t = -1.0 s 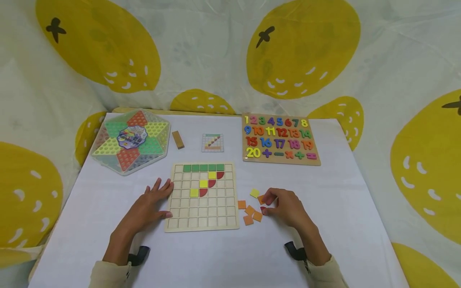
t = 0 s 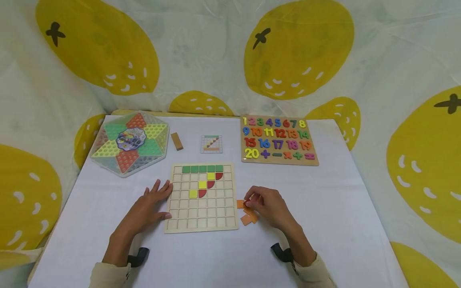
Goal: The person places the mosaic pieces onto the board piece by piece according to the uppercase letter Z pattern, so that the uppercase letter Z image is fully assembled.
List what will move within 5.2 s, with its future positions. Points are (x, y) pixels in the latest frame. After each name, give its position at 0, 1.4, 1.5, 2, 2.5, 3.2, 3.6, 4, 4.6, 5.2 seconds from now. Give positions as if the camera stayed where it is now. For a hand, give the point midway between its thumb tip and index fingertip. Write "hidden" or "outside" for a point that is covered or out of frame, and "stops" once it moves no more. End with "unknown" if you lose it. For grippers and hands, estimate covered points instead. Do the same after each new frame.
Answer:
red quarter-circle tile: (246, 203) (192, 203) stops
yellow square tile: (253, 193) (253, 193) (253, 193) (253, 193) (253, 193) (253, 193) (241, 190) (209, 195) (184, 201) (184, 204)
right hand: (250, 204) (195, 203) (195, 203) (195, 202) (231, 193) (258, 196) (243, 189) (213, 194) (189, 200) (189, 201)

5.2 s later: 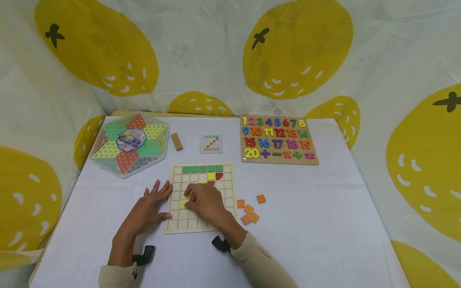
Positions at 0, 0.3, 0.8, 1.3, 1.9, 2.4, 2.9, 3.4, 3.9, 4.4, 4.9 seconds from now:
orange square tile: (241, 204) (241, 204) (241, 204) (241, 204) (205, 208) (186, 213) stops
orange square tile: (249, 210) (249, 210) (249, 210) (249, 210) (249, 210) (249, 210) (249, 210) (249, 210) (249, 210) (248, 211) (239, 206)
right hand: (189, 202) (207, 195) (243, 203) (244, 204) (209, 208) (189, 212) (185, 214) (206, 209) (250, 210) (252, 212) (242, 204)

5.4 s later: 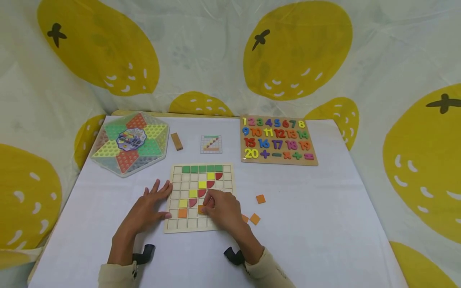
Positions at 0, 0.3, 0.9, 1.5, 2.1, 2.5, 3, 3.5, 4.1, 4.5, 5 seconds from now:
orange square tile: (202, 210) (193, 210) stops
orange square tile: (245, 218) (245, 218) (245, 218) (245, 218) (243, 218) (224, 215) (203, 212) stops
orange square tile: (255, 218) (255, 218) (255, 218) (255, 218) (255, 218) (255, 218) (255, 218) (255, 218) (255, 218) (253, 217) (237, 215)
right hand: (207, 208) (198, 210) (203, 210) (247, 219) (246, 219) (228, 216) (208, 211) (207, 212) (252, 218) (256, 220) (218, 212)

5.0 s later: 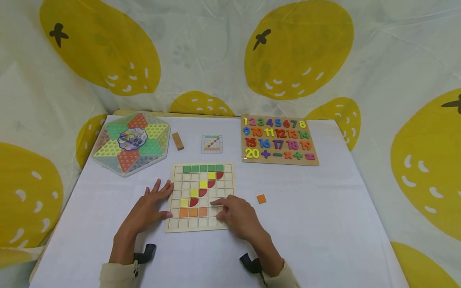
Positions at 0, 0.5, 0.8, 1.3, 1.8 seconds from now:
orange square tile: (238, 215) (222, 213) (212, 212) stops
right hand: (219, 212) (202, 211) (214, 209) (216, 209) (251, 196)

